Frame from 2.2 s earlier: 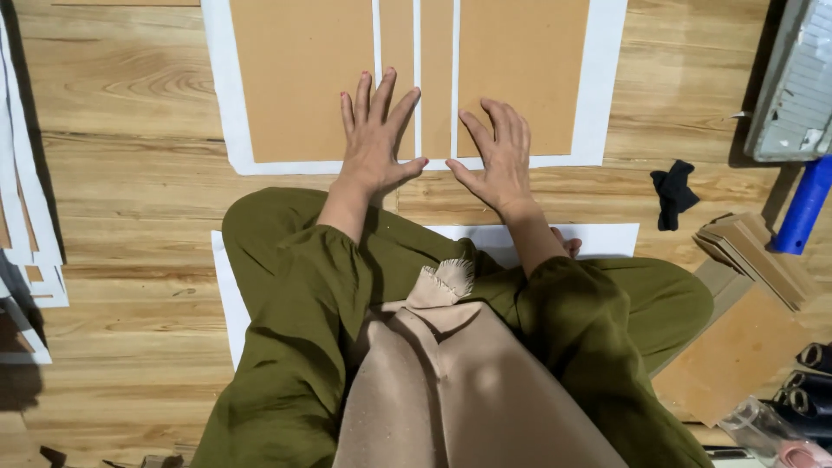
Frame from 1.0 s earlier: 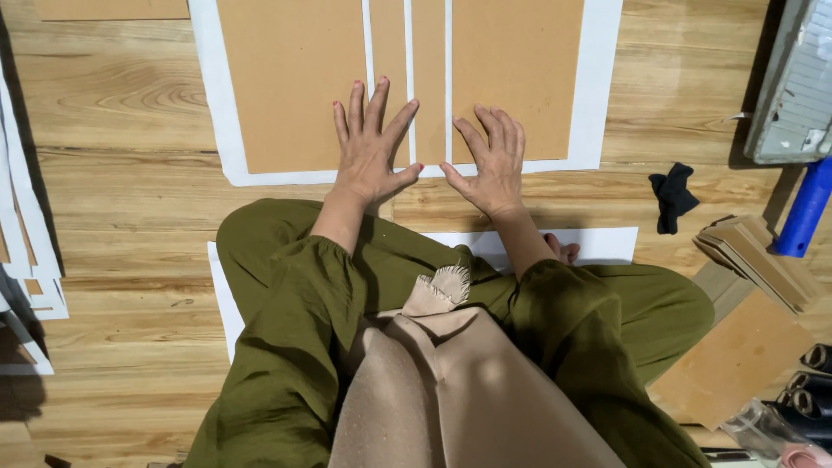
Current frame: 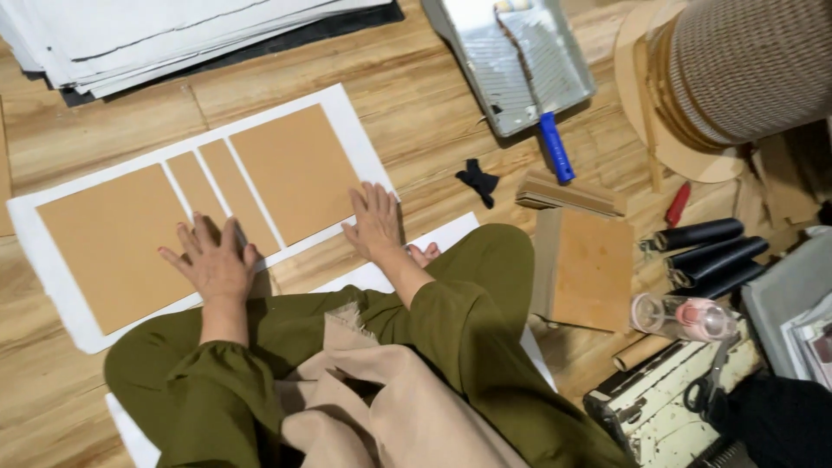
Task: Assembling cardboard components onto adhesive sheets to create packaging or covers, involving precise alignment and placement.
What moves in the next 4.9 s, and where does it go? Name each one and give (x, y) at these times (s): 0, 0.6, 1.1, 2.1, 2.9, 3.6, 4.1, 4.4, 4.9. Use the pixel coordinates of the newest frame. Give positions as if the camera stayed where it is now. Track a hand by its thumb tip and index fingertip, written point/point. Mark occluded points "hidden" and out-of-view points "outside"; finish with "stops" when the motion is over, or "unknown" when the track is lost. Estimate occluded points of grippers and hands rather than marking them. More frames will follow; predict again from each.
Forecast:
left hand: (249, 247)/(231, 222) (246, 248)/(239, 239) (249, 247)/(246, 249) (244, 242)/(238, 249) (245, 255)/(246, 257) (247, 256)/(242, 258) (218, 241)/(216, 245) (203, 249)/(196, 243) (244, 207)/(227, 185)
right hand: (342, 226)/(350, 190) (343, 229)/(340, 212) (344, 221)/(348, 223) (345, 222)/(351, 225) (336, 232)/(331, 230) (321, 242)/(326, 242) (320, 246)/(324, 252) (341, 220)/(337, 211) (343, 209)/(346, 186)

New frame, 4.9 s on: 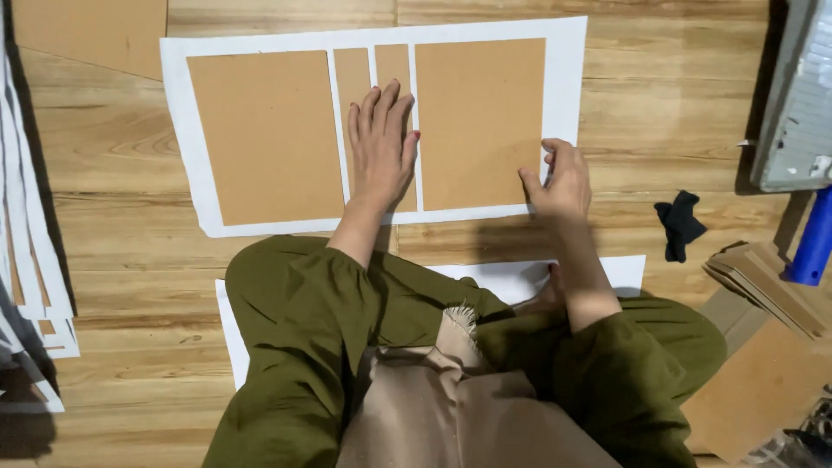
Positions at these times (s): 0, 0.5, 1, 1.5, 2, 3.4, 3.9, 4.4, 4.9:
left hand: (416, 129)/(407, 94) (414, 130)/(417, 98) (415, 130)/(418, 99) (426, 132)/(429, 104) (427, 135)/(429, 106) (427, 129)/(428, 100) stops

